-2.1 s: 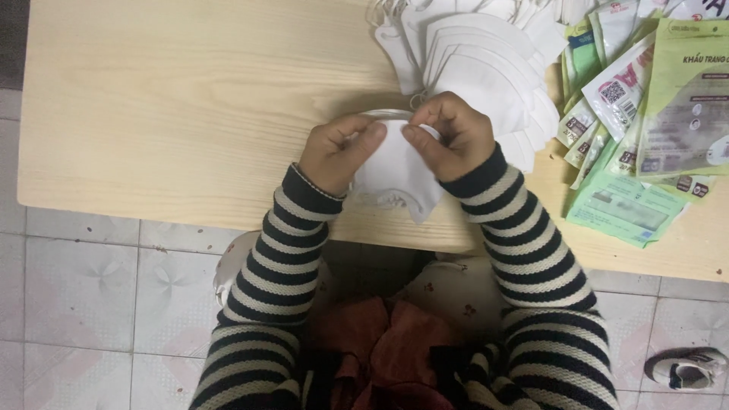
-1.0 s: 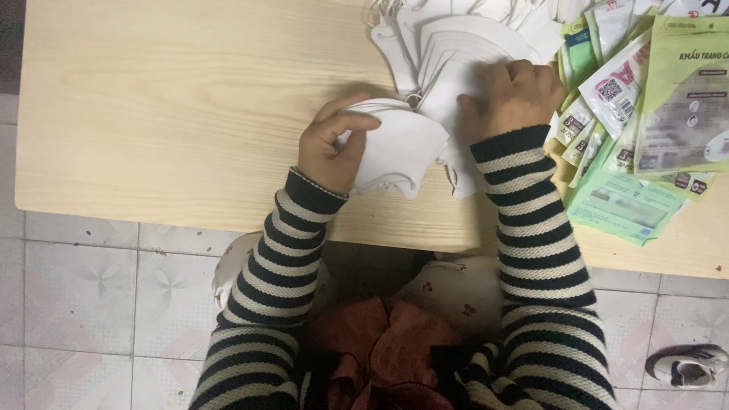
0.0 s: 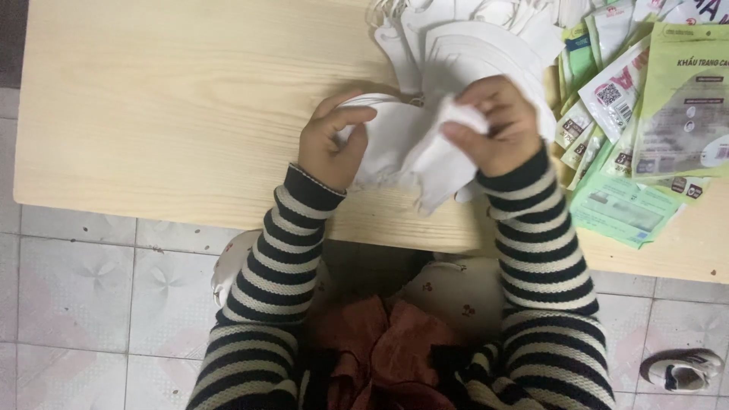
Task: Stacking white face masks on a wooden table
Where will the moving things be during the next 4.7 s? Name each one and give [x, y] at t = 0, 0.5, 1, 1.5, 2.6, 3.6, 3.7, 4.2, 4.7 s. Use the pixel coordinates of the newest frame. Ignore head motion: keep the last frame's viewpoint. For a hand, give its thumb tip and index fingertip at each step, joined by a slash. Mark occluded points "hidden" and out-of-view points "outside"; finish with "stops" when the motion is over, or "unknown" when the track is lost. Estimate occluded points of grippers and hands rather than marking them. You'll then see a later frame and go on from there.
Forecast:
stack of white face masks: [385, 139] [393, 147] [390, 143] [386, 138] [347, 107] stops
stack of white face masks: hidden hidden hidden hidden [400, 169] [392, 186] [394, 183] [391, 153] [387, 142]
white face mask: [444, 157] [396, 151] hidden hidden hidden hidden hidden hidden hidden
white face mask: hidden hidden [462, 129] [454, 127] [404, 171] hidden hidden hidden hidden
white face mask: hidden hidden hidden hidden [471, 87] [471, 87] [471, 87] [458, 102] [462, 97]
left hand: [361, 125]/[374, 116] [372, 123]/[376, 125] [365, 120]/[372, 122] [361, 117]/[369, 108] [375, 125]/[399, 125] [380, 136]/[400, 145] [375, 133]/[397, 140] [366, 125]/[380, 118] [361, 118]/[374, 107]
right hand: [446, 119]/[459, 104] [437, 96]/[446, 86] [470, 98]/[485, 87] [467, 101]/[479, 93] [413, 133]/[411, 115] [389, 162]/[396, 128] [393, 158]/[404, 121] [461, 93]/[488, 65] [494, 78]/[499, 75]

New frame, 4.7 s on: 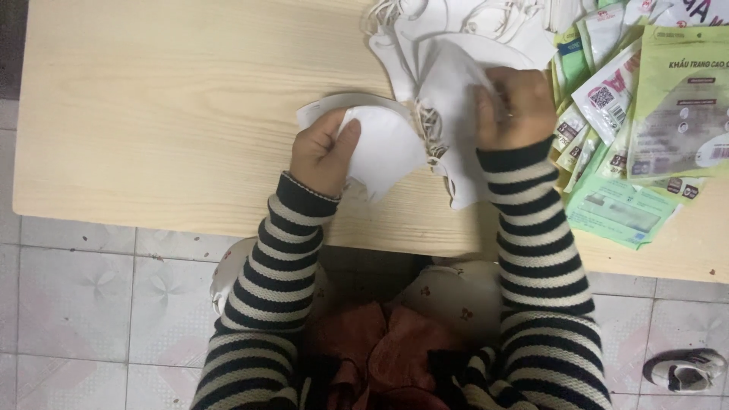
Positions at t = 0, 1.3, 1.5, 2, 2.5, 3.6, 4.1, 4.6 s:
stack of white face masks: [382, 146] [363, 130] [362, 134] [384, 143] [381, 140] [384, 139] [381, 141] [377, 140]
white face mask: [456, 100] [422, 166] [416, 162] [387, 149] hidden hidden hidden hidden
white face mask: hidden [465, 66] [465, 66] [465, 66] [453, 70] [387, 142] hidden hidden
white face mask: hidden hidden hidden hidden hidden [477, 153] [470, 158] [465, 130]
left hand: [355, 122]/[368, 111] [323, 106]/[336, 92] [341, 108]/[357, 99] [356, 117]/[360, 104] [355, 121]/[358, 100] [362, 116]/[354, 94] [357, 116]/[353, 98] [356, 120]/[352, 100]
right hand: [486, 81]/[491, 77] [431, 139]/[442, 131] [433, 122]/[440, 116] [433, 82]/[438, 84] [474, 62]/[486, 39] [476, 138]/[500, 111] [483, 130]/[497, 133] [464, 112]/[488, 80]

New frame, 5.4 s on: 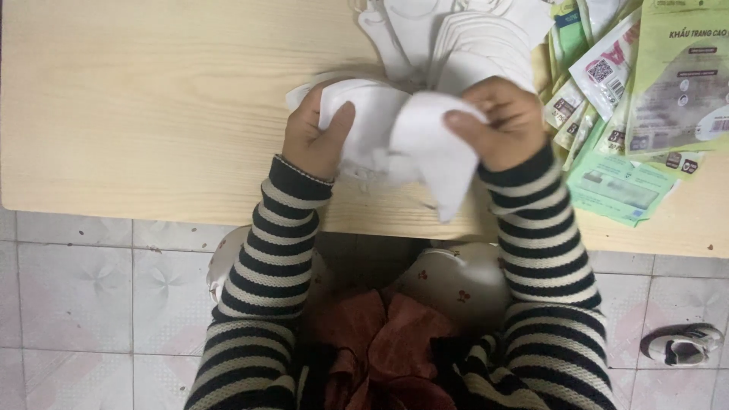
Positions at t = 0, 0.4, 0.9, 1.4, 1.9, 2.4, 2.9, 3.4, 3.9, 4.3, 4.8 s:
stack of white face masks: [364, 125] [380, 142] [387, 138] [383, 136] [381, 134] [390, 151] [395, 148] [389, 144] [391, 159] [393, 151] [397, 148]
white face mask: [437, 146] [391, 154] [389, 145] hidden hidden hidden hidden hidden hidden hidden hidden
white face mask: hidden [474, 90] [474, 90] [463, 90] [469, 125] [405, 160] [403, 153] hidden hidden hidden hidden
white face mask: hidden hidden hidden hidden hidden [504, 101] [473, 124] [502, 104] [401, 168] [399, 156] hidden
left hand: [351, 103]/[356, 79] [374, 114]/[372, 92] [363, 114]/[361, 90] [361, 112]/[360, 87] [360, 114]/[360, 90] [369, 119]/[366, 94] [363, 119]/[359, 97] [362, 118]/[363, 94] [378, 131]/[372, 99] [367, 123]/[363, 92] [365, 129]/[376, 93]
right hand: [450, 111]/[453, 108] [395, 121]/[406, 117] [459, 104]/[496, 55] [459, 102]/[488, 56] [500, 81]/[504, 73] [419, 118]/[422, 107] [471, 121]/[497, 93] [545, 82]/[556, 91] [404, 133]/[415, 125] [463, 96]/[477, 91] [480, 109]/[513, 74]

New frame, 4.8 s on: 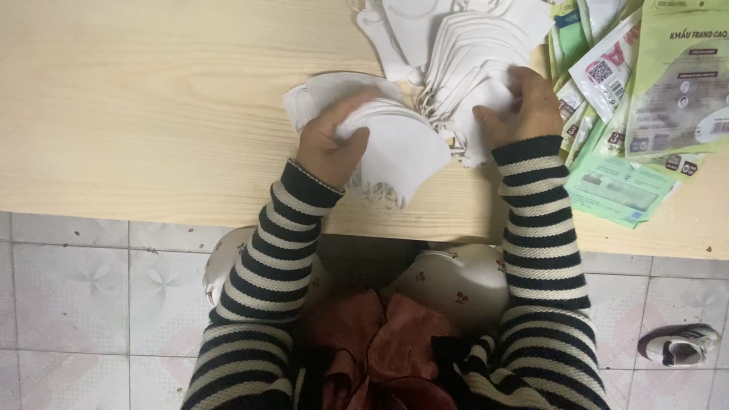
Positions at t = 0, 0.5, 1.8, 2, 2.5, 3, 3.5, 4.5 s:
stack of white face masks: [396, 148] [389, 146] [333, 79] stops
stack of white face masks: hidden hidden [373, 143] [373, 141] [375, 134] [400, 163] [393, 140] [381, 154]
white face mask: [481, 114] [470, 109] [374, 143] hidden hidden hidden hidden hidden
white face mask: hidden hidden [490, 111] [483, 116] [428, 160] [403, 166] [395, 141] hidden
white face mask: hidden hidden hidden hidden [487, 92] [487, 92] [487, 92] [417, 147]
left hand: [363, 129]/[375, 92] [362, 127]/[380, 134] [350, 113]/[355, 117] [347, 110]/[348, 111] [356, 110]/[367, 106] [380, 125]/[394, 118] [349, 107]/[360, 101] [366, 113]/[381, 101]
right hand: [479, 109]/[512, 74] [509, 100]/[513, 96] [484, 111]/[523, 75] [509, 89]/[521, 92] [431, 128]/[442, 120] [411, 132]/[420, 124] [479, 105]/[528, 57] [427, 123]/[433, 118]

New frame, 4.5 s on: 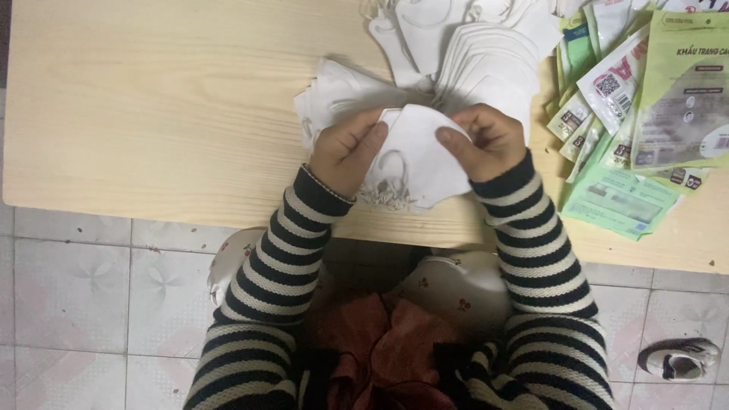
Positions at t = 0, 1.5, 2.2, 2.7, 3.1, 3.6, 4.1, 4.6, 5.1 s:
stack of white face masks: [393, 159] [405, 150] [404, 150] [393, 149] [410, 166] [380, 138] [405, 158] [398, 150] [396, 146]
white face mask: [431, 154] [410, 150] hidden hidden hidden hidden hidden hidden hidden
white face mask: hidden [491, 119] [485, 120] [441, 165] [421, 168] [428, 159] [408, 162] [400, 153] hidden
left hand: [379, 118]/[394, 107] [377, 119]/[389, 109] [375, 119]/[388, 107] [378, 120]/[390, 112] [388, 126]/[398, 117] [349, 105]/[358, 99] [367, 117]/[377, 114] [375, 118]/[381, 106] [371, 115]/[377, 102]
right hand: [439, 130]/[445, 125] [511, 91]/[521, 89] [518, 90]/[524, 95] [451, 124]/[464, 111] [429, 128]/[436, 118] [447, 141]/[454, 130] [423, 136]/[430, 130] [472, 93]/[493, 91] [485, 106]/[500, 97]

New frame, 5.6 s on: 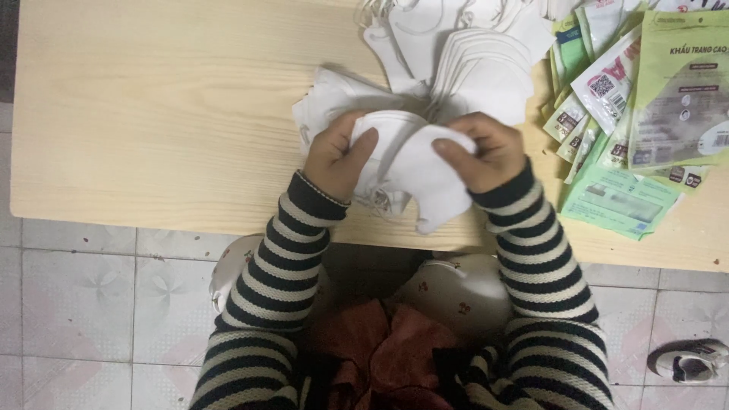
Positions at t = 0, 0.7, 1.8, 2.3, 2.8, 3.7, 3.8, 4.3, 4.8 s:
stack of white face masks: [385, 150] [400, 159] [389, 157] [400, 167] [407, 163] [399, 156] [396, 157] [404, 169] [408, 161]
white face mask: [431, 173] [404, 163] hidden hidden hidden hidden hidden hidden hidden
white face mask: [492, 91] [492, 91] [460, 142] [405, 172] [410, 166] hidden hidden hidden hidden
white face mask: hidden hidden hidden [485, 90] [485, 90] [493, 121] [470, 155] [410, 175] [410, 164]
left hand: [373, 122]/[383, 112] [375, 126]/[384, 108] [374, 122]/[383, 104] [382, 133]/[388, 112] [382, 138]/[389, 114] [378, 133]/[385, 112] [376, 126]/[383, 106] [385, 138]/[389, 115] [386, 139]/[391, 114]
right hand: [432, 142]/[441, 131] [454, 92]/[476, 84] [483, 115]/[493, 110] [409, 141]/[417, 144] [470, 97]/[503, 71] [526, 97]/[530, 98] [474, 124]/[485, 121] [407, 144]/[419, 150] [466, 94]/[495, 60]

